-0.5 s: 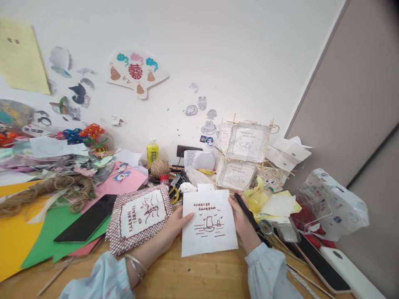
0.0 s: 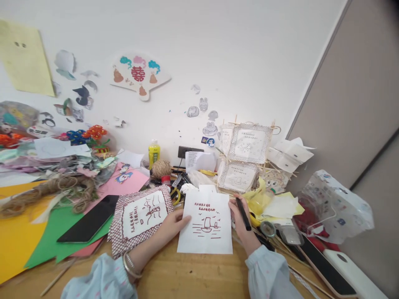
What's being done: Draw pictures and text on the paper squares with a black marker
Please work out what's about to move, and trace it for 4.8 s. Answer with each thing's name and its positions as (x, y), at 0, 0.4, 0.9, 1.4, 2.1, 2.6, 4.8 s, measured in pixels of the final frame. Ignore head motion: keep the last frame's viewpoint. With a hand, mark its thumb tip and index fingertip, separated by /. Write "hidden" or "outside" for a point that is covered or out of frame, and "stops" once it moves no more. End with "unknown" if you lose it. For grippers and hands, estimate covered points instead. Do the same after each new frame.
white paper square with sailboat drawing: (206, 223) (211, 250) (207, 257) (210, 256) (209, 256) (210, 256) (213, 254)
black marker: (241, 220) (234, 225) (225, 231) (224, 236) (223, 232) (223, 233) (247, 218)
left hand: (194, 217)/(194, 219) (189, 209)/(191, 206) (193, 240)/(200, 220) (192, 247)/(200, 218) (192, 248)/(200, 219) (193, 248)/(201, 219) (189, 238)/(200, 218)

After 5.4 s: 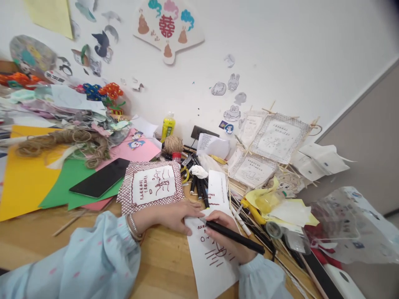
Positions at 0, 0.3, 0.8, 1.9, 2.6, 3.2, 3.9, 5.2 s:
black marker: (233, 235) (227, 240) (225, 243) (229, 244) (230, 242) (232, 244) (233, 246) (237, 250)
right hand: (207, 231)/(207, 222) (208, 231)/(204, 228) (206, 235)/(200, 230) (208, 237)/(202, 233) (210, 237)/(205, 236) (211, 240)/(206, 237) (213, 244)/(207, 238) (217, 250)/(210, 245)

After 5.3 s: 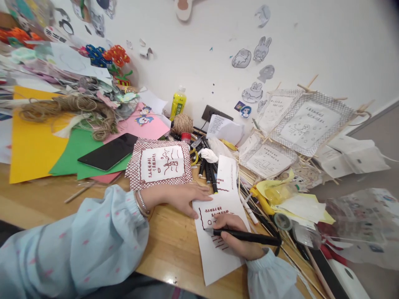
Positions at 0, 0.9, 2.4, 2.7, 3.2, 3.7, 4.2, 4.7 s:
white paper square with sailboat drawing: (221, 233) (221, 234) (221, 224) stops
left hand: (196, 221)/(214, 201) (195, 221)/(214, 200) (196, 206)/(213, 194) stops

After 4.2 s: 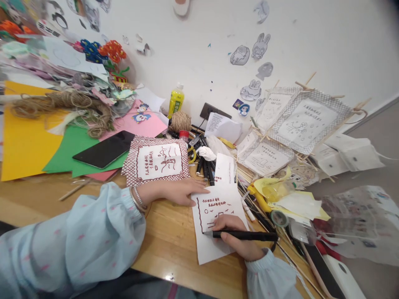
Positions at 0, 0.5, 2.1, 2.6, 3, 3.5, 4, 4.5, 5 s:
white paper square with sailboat drawing: (218, 222) (219, 222) (218, 220) (217, 210) (221, 193) (220, 203) (221, 223) stops
black marker: (243, 235) (241, 234) (259, 211) (256, 213) (260, 212) (270, 214) (252, 211) (235, 208) (234, 211)
left hand: (194, 205)/(209, 194) (195, 206)/(209, 194) (192, 191)/(211, 191) (203, 185)/(211, 165) (211, 186)/(208, 186) (207, 193)/(211, 183) (200, 202)/(216, 188) (194, 197)/(211, 202) (196, 200)/(212, 204)
right hand: (221, 233)/(214, 231) (223, 235)/(214, 233) (247, 199)/(240, 196) (242, 194)/(245, 186) (251, 193)/(257, 188) (261, 196)/(264, 189) unknown

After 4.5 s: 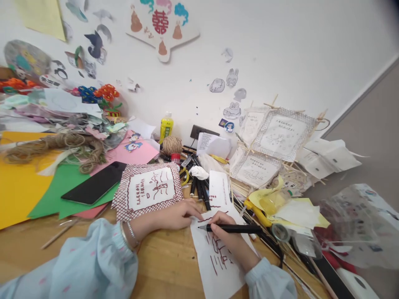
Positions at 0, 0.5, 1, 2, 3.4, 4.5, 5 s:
white paper square with sailboat drawing: (221, 249) (221, 251) (221, 252) (222, 252) (222, 253) (211, 245) (211, 245)
black marker: (232, 228) (231, 233) (232, 232) (233, 231) (233, 229) (225, 236) (225, 237)
left hand: (190, 222)/(208, 226) (192, 225)/(209, 228) (193, 226)/(208, 228) (193, 227)/(207, 229) (193, 226)/(207, 228) (186, 233)/(204, 214) (187, 234)/(204, 215)
right hand: (209, 224)/(212, 229) (209, 228)/(210, 233) (210, 228)/(212, 234) (211, 230)/(214, 236) (213, 231)/(216, 236) (207, 232)/(201, 231) (208, 235)/(202, 234)

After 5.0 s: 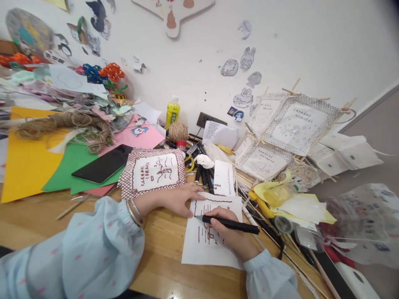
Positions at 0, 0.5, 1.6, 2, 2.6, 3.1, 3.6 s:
right hand: (212, 220)/(205, 218) (212, 221)/(206, 220) (212, 224)/(206, 225) (211, 225)/(205, 226) (209, 225)/(205, 229) (209, 227)/(204, 231) (209, 227)/(205, 233)

